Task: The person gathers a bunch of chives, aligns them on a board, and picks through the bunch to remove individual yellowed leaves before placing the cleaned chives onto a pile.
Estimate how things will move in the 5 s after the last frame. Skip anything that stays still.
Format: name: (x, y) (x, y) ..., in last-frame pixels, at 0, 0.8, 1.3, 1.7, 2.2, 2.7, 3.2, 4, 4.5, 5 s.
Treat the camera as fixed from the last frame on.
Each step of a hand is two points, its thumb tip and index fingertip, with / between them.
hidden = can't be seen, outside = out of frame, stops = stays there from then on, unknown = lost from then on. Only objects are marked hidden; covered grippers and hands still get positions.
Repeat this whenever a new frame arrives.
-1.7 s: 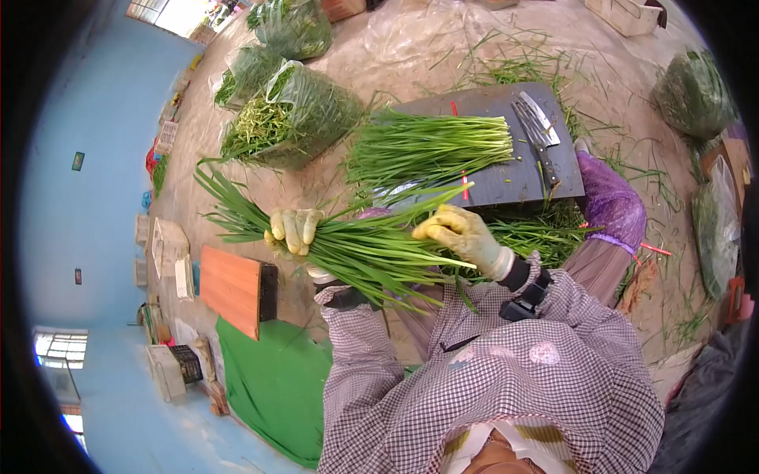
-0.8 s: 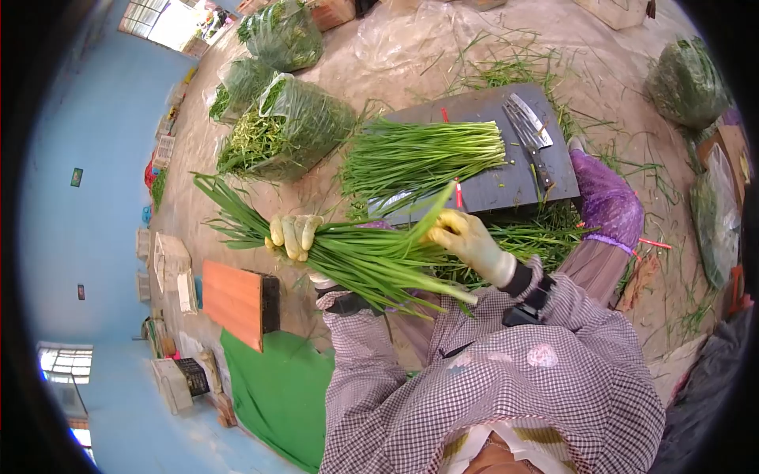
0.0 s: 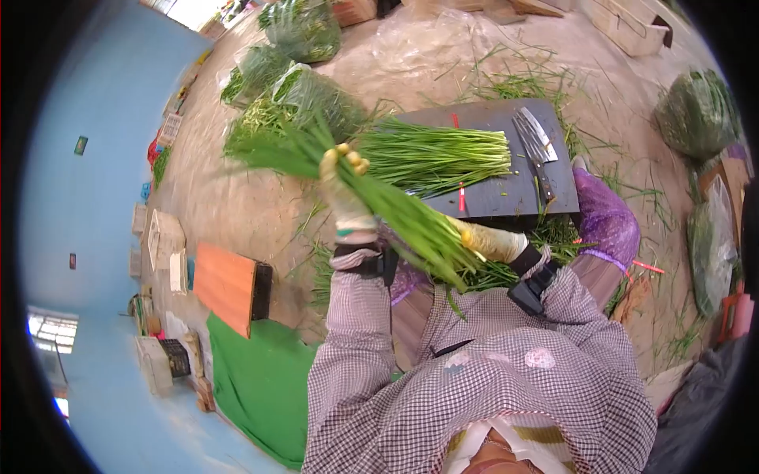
bunch of green chives: (370, 192) (449, 166) (446, 174) (447, 173) (449, 175) (449, 177) (444, 178) (446, 176) (450, 180) (467, 185)
single thin chive leaf: hidden hidden hidden hidden hidden hidden hidden (528, 185) (499, 194) (519, 182)
left hand: (328, 150)/(341, 149) (454, 213)/(471, 212) (477, 227)/(484, 219) (470, 226)/(479, 224) (476, 231)/(483, 228) (479, 229)/(484, 225) (473, 230)/(479, 224) (464, 225)/(476, 212) (471, 228)/(477, 216) (482, 233)/(484, 226)
right hand: (470, 240)/(425, 216) (469, 209)/(464, 215) (488, 187)/(503, 162) (474, 133)/(475, 131) (483, 157)/(487, 150) (519, 230)/(526, 222) (468, 200)/(476, 199) (517, 221)/(527, 226) (499, 232)/(511, 231) (513, 215)/(523, 214)

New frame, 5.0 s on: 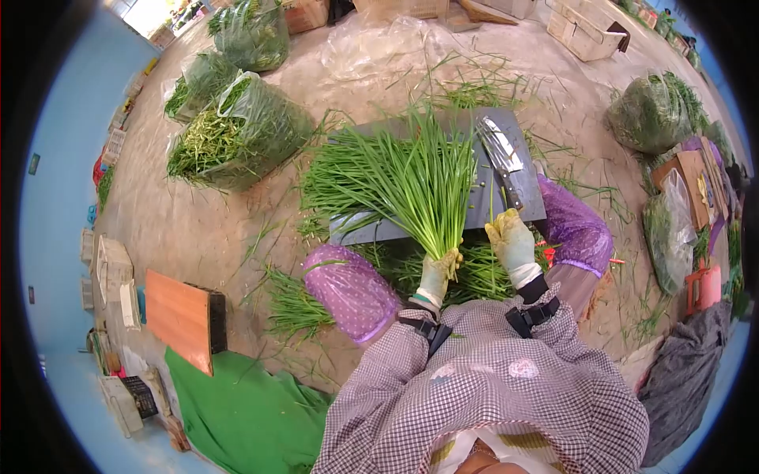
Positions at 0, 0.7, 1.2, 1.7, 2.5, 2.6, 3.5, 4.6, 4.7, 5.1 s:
bunch of green chives: (436, 199) (421, 195) (426, 197) (433, 190) (396, 186) (395, 187) (415, 185) (384, 185) (385, 182) (401, 195)
left hand: (455, 249)/(456, 241) (458, 250)/(460, 242) (461, 249)/(463, 241) (460, 249)/(463, 240) (425, 232)/(428, 220) (418, 232)/(420, 219) (462, 254)/(462, 246) (412, 202)/(421, 177) (413, 198)/(421, 174) (422, 209)/(431, 185)
right hand: (488, 228)/(498, 227) (390, 153)/(391, 146) (388, 147)/(386, 142) (403, 50)/(408, 48) (490, 256)/(483, 255) (494, 250)/(496, 243) (439, 246)/(444, 227) (488, 226)/(481, 221) (477, 230)/(472, 222) (481, 215)/(480, 213)

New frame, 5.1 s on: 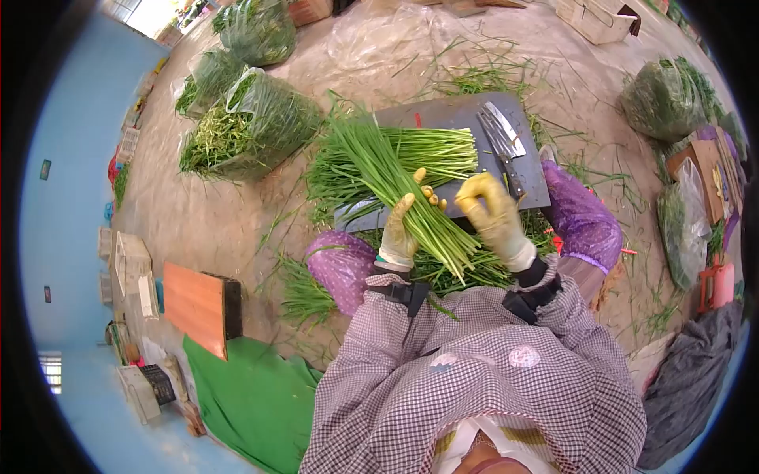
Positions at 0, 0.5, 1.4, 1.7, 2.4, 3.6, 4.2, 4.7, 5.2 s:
left hand: (411, 197)/(422, 173) (414, 212)/(430, 186) (398, 208)/(421, 190) (411, 206)/(430, 189) (405, 217)/(424, 200) (401, 206)/(425, 198) (414, 220)/(429, 204) (408, 220)/(428, 200) (408, 208)/(429, 192)
right hand: (466, 202)/(465, 201) (439, 219)/(438, 215) (505, 226)/(499, 233) (455, 225)/(457, 220) (430, 195)/(431, 194) (433, 223)/(436, 208) (440, 220)/(434, 200) (428, 186)/(430, 182) (443, 240)/(444, 223)

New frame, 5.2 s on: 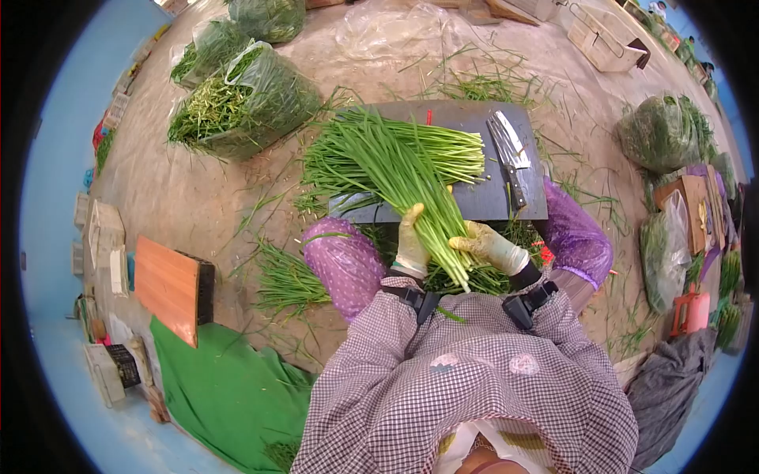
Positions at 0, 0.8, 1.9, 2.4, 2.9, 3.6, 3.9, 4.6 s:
left hand: (420, 205)/(441, 191) (443, 231)/(449, 221) (430, 230)/(447, 213) (426, 231)/(437, 223) (435, 234)/(441, 227) (428, 235)/(436, 228) (426, 234)/(439, 217) (443, 234)/(436, 220)
right hand: (452, 242)/(450, 225) (455, 214)/(461, 190) (488, 202)/(494, 203) (445, 215)/(451, 212) (422, 207)/(431, 205) (436, 209)/(443, 204) (469, 171)/(470, 176) (433, 210)/(440, 209)

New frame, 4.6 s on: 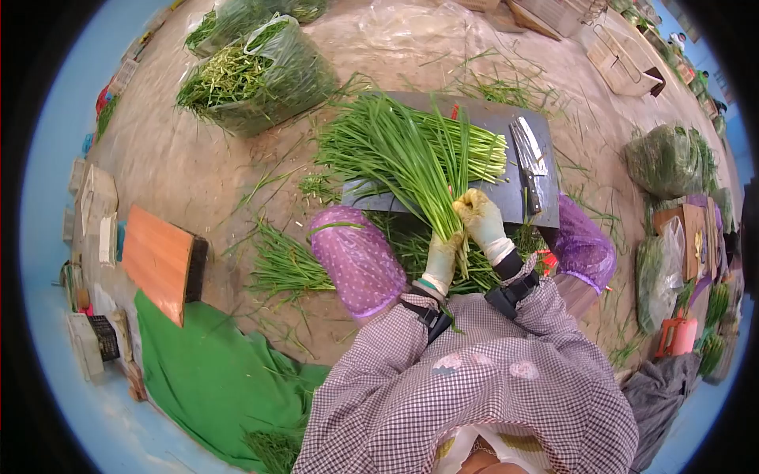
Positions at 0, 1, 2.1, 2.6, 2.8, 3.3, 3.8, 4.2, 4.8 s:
bunch of green chives: (423, 184) (416, 179) (427, 185) (424, 185) (426, 184) (431, 180) (473, 191) (595, 140) (445, 139)
left hand: (461, 232)/(454, 217) (449, 226)/(448, 224) (458, 230)/(456, 221) (455, 230)/(452, 223) (452, 229)/(454, 223) (445, 222)/(453, 215) (483, 253)/(485, 256) (537, 232)/(528, 170) (493, 170)/(491, 149)
right hand: (455, 206)/(463, 206) (439, 201)/(449, 199) (474, 179)/(479, 181) (457, 190)/(463, 191) (468, 184)/(473, 188) (454, 242)/(460, 235) (479, 214)/(447, 216) (574, 159)/(562, 117) (532, 161)/(535, 124)

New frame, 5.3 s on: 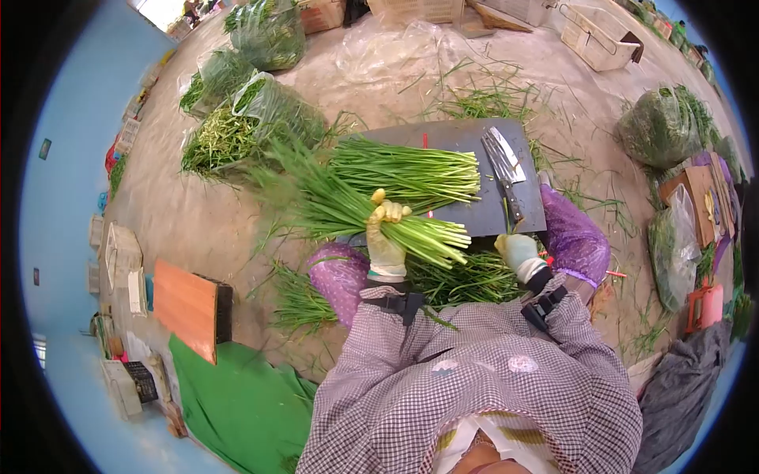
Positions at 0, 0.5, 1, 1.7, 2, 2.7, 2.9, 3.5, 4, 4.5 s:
bunch of green chives: (362, 214) (352, 222) (356, 225) (321, 233) (322, 226) (369, 195) (371, 170) (397, 165) (390, 171) (389, 174)
pile of aligned chives: (403, 172) (403, 172) (403, 172) (403, 172) (403, 172) (403, 172) (403, 172) (403, 172) (380, 130) (385, 135)
single thin chive leaf: hidden hidden (424, 223) (465, 236) hidden hidden hidden hidden hidden hidden
left hand: (381, 210)/(382, 191) (366, 223)/(368, 199) (368, 222)/(366, 195) (313, 226)/(309, 199) (325, 220)/(320, 190) (364, 186)/(374, 170) (307, 178)/(319, 166) (433, 167)/(425, 148) (419, 159)/(411, 140) (421, 157)/(417, 158)
right hand: (493, 244)/(504, 247) (474, 237)/(472, 240) (449, 231)/(444, 231) (505, 246)/(502, 240) (490, 230)/(498, 202) (445, 208)/(432, 186) (454, 160)/(439, 145) (469, 154)/(472, 128) (430, 160)/(437, 163) (445, 189)/(431, 146)

